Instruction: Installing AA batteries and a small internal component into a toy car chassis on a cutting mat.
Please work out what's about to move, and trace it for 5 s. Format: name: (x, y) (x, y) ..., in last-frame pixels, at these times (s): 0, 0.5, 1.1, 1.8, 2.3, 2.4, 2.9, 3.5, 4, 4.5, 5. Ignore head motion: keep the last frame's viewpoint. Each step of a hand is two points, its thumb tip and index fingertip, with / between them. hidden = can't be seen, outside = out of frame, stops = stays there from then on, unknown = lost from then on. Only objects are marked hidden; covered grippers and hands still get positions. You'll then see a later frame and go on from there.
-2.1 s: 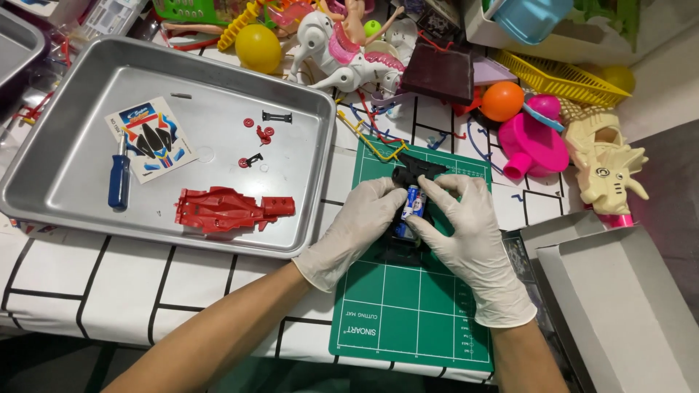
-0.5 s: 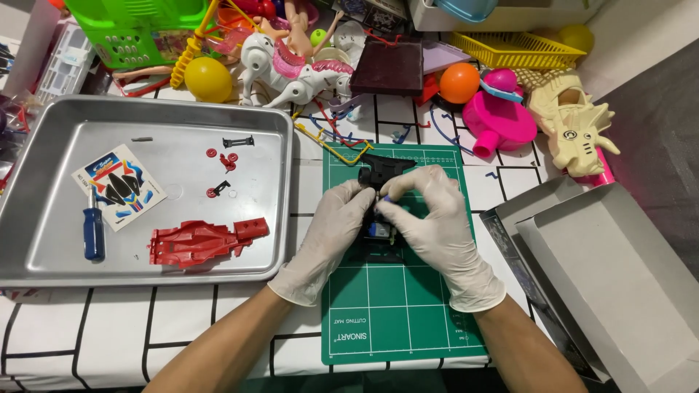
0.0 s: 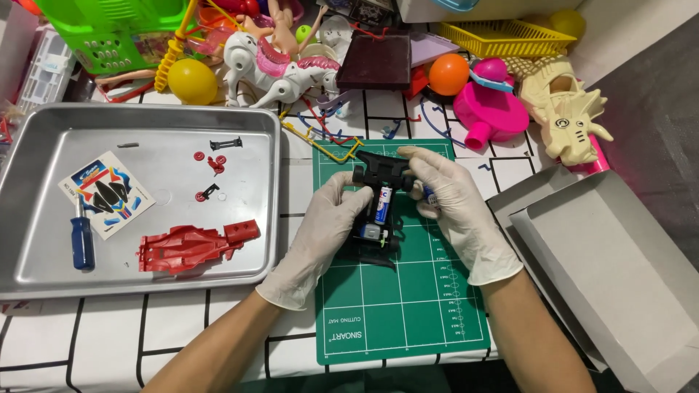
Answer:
black toy car chassis: (379, 206) (379, 209) (371, 202) (366, 201) (366, 201) (365, 200) stops
blue and white AA battery: (428, 193) hidden hidden (454, 177) hidden hidden hidden hidden hidden hidden hidden
blue and white AA battery: (383, 204) (383, 204) (377, 199) (422, 184) (409, 192) (406, 193) hidden hidden hidden hidden hidden
small motor with blue cap: (371, 231) (371, 231) (371, 231) (371, 231) (371, 231) (371, 231) (362, 223) (361, 221) stops
left hand: (377, 196)/(381, 185) (379, 192)/(381, 183) (366, 185)/(368, 177) (361, 184)/(365, 176) (355, 183)/(359, 174) (355, 182)/(357, 173) (354, 182)/(355, 175) (358, 196)/(352, 175) stops
right hand: (412, 158)/(404, 150) (384, 170)/(381, 142) (371, 215)/(380, 178) (422, 163)/(425, 157) (398, 193)/(390, 184) (396, 192)/(390, 178) (362, 233)/(363, 210) (358, 216)/(363, 208) (357, 219)/(363, 204) (357, 222)/(364, 209) (354, 224)/(366, 208)

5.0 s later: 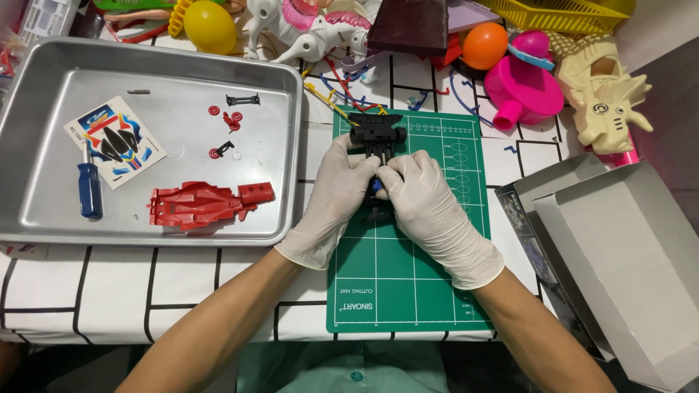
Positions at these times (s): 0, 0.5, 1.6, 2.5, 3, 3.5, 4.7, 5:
left hand: (376, 161)/(371, 141) (379, 160)/(372, 140) (383, 159)/(378, 143) (385, 163)/(380, 145) (388, 164)/(383, 150) stops
right hand: (371, 192)/(384, 177) (374, 189)/(383, 180) (382, 190)/(384, 180) (386, 191)/(387, 185) (384, 197)/(384, 187) (383, 219)/(392, 183) (382, 210)/(383, 189) (381, 208)/(383, 180)

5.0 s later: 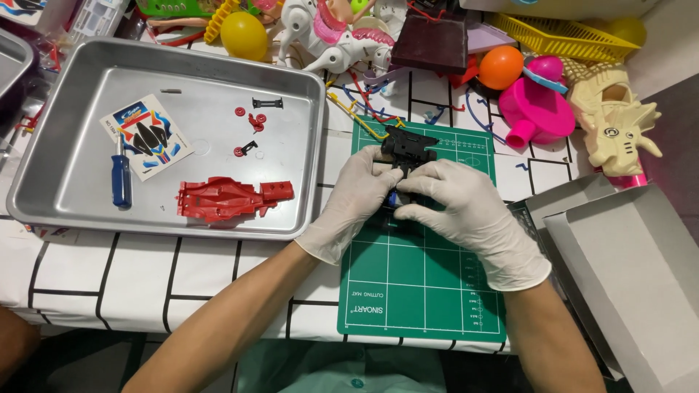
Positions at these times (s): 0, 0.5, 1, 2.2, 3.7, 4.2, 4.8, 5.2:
right hand: (396, 214)/(400, 187) (385, 213)/(389, 190) (393, 203)/(395, 190) (395, 204)/(392, 186) (401, 219)/(393, 192) (398, 221)/(396, 197) (399, 211)/(398, 178) (407, 200)/(400, 188)

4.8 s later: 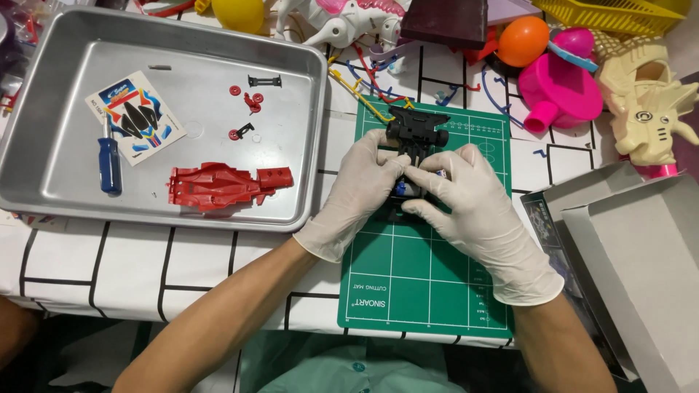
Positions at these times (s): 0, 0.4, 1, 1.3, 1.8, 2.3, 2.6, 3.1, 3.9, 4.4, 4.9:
black toy car chassis: (412, 164) (412, 165) (413, 170) (416, 170) (417, 172) (416, 180) (419, 166) (415, 160) stops
small motor with blue cap: (404, 189) (404, 189) (404, 194) (416, 188) (456, 161) (473, 156) (475, 165) (459, 191) (464, 189) stops
left hand: (415, 160)/(409, 145) (412, 159)/(407, 146) (412, 163)/(407, 152) (418, 166)/(411, 152) (417, 174)/(417, 143) (402, 184)/(395, 126) (413, 166)/(413, 117) (459, 195)/(468, 152) (460, 189)/(456, 165) (458, 197)/(460, 170) (457, 193)/(456, 173)
right hand: (406, 201)/(405, 166) (414, 189)/(408, 177) (410, 192)/(411, 182) (422, 191)/(420, 176) (457, 166)/(453, 142) (489, 153)/(468, 142) (484, 157)/(458, 157) (465, 183)/(428, 180) (465, 193)/(449, 200) (462, 190)/(446, 189) (462, 189)/(436, 173)

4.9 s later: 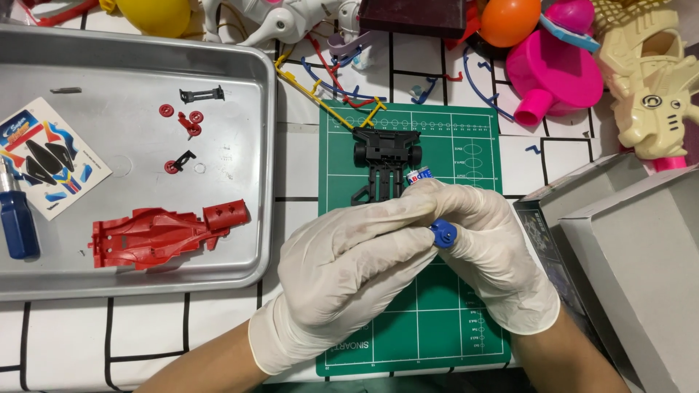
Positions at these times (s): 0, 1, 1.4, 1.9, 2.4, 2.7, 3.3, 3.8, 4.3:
small motor with blue cap: (442, 234) (444, 231) (436, 236) (432, 241) (435, 241) (435, 243) (440, 242) (436, 246) (438, 248)
left hand: (433, 244)/(430, 227) (443, 237)/(426, 208) (449, 253)/(426, 214) (440, 233)/(428, 217) (448, 251)/(427, 220) (439, 238)/(430, 220) (443, 249)/(431, 226) (437, 242)/(430, 226) (432, 247)/(432, 230)
right hand: (440, 232)/(409, 207) (440, 228)/(419, 221) (436, 232)/(411, 224) (436, 238)/(406, 221) (440, 240)/(410, 214) (439, 241)/(411, 210) (443, 237)/(408, 208) (442, 241)/(406, 209) (441, 244)/(405, 220)

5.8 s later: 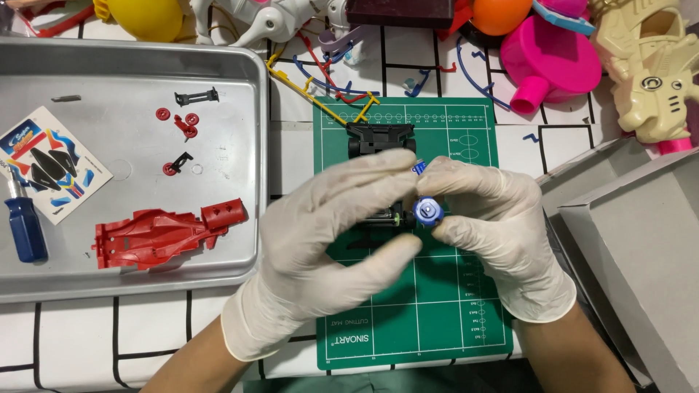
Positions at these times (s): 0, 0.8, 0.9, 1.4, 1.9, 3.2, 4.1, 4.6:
small motor with blue cap: (428, 211) (414, 181) (413, 182) (409, 184) (407, 186) (375, 206) (378, 212) (376, 214)
left hand: (417, 233)/(404, 178) (371, 261)/(366, 182) (372, 264)/(368, 183) (369, 261)/(367, 191) (371, 266)/(375, 175) (343, 208)/(359, 205) (374, 205)/(363, 203) (365, 206)/(357, 206)
right hand: (441, 230)/(425, 186) (422, 195)/(416, 166) (422, 196)/(415, 168) (417, 199)/(410, 170) (414, 199)/(408, 170) (376, 217)/(378, 197) (376, 220)/(385, 211) (373, 221)/(379, 211)

